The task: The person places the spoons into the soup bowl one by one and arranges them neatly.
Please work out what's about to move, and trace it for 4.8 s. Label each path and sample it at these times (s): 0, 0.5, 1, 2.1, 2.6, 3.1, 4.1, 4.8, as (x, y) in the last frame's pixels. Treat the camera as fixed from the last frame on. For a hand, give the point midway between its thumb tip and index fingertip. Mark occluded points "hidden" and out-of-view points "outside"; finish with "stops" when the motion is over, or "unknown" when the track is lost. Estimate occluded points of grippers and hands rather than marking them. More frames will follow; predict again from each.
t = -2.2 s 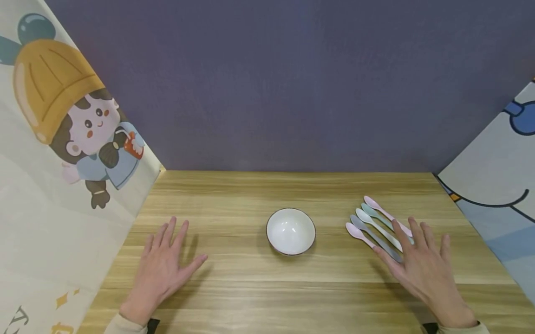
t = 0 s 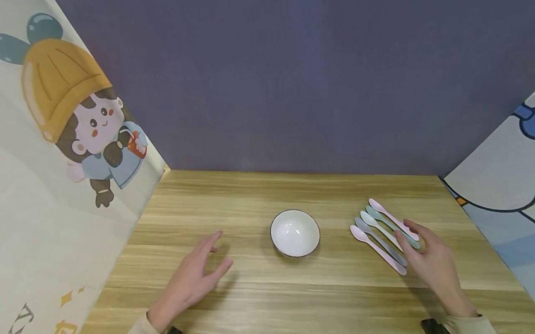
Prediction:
left hand: (227, 248) (234, 250) (242, 250) (257, 253) (262, 252) (268, 252) (276, 248) (279, 244)

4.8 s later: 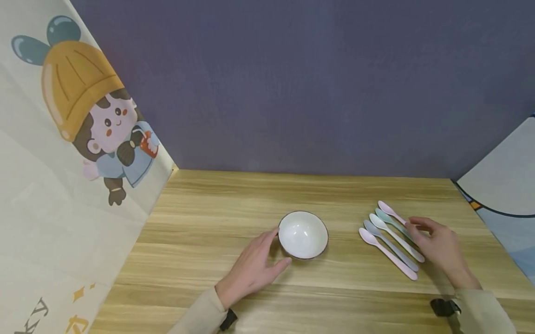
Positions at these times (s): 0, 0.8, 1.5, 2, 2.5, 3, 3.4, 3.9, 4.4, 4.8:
left hand: (286, 244) (291, 241) (294, 240) (298, 239) (297, 239) (297, 239) (297, 239) (297, 239) (296, 238) (293, 243)

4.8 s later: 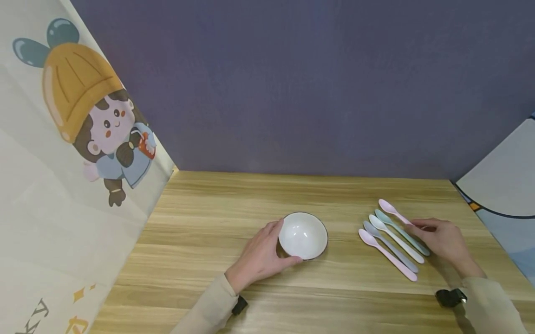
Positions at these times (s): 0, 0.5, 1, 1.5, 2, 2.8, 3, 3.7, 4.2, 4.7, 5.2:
pink plastic spoon: (404, 219) (400, 220) (395, 216) (392, 216) (388, 213) (386, 218) (384, 218) (380, 218) (376, 220) (373, 222) (371, 222)
right hand: (414, 226) (411, 226) (406, 222) (402, 222) (399, 219) (396, 224) (395, 225) (391, 225) (386, 227) stops

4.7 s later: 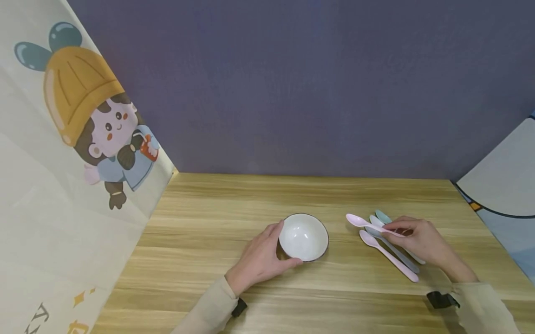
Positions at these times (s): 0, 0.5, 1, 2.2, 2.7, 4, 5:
pink plastic spoon: (375, 227) (373, 227) (371, 228) (358, 233) (355, 234) (337, 238) (329, 247)
right hand: (387, 233) (385, 234) (384, 235) (371, 240) (367, 241) (348, 245) (339, 254)

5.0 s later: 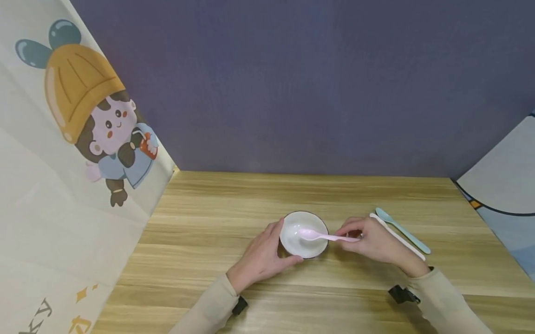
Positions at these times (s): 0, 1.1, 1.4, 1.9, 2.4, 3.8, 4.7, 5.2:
pink plastic spoon: (329, 238) (322, 236) (320, 237) (316, 237) (316, 237) (317, 242) stops
right hand: (339, 244) (329, 241) (327, 242) (327, 243) (328, 239) (341, 240) (351, 240) (356, 236)

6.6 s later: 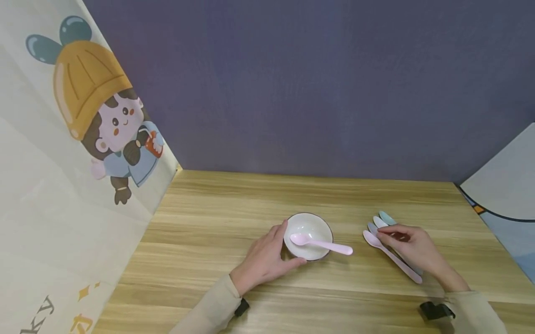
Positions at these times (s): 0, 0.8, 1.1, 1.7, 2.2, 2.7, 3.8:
right hand: (382, 235) (399, 235) (403, 239) (414, 238) (415, 243) (415, 245) (415, 237)

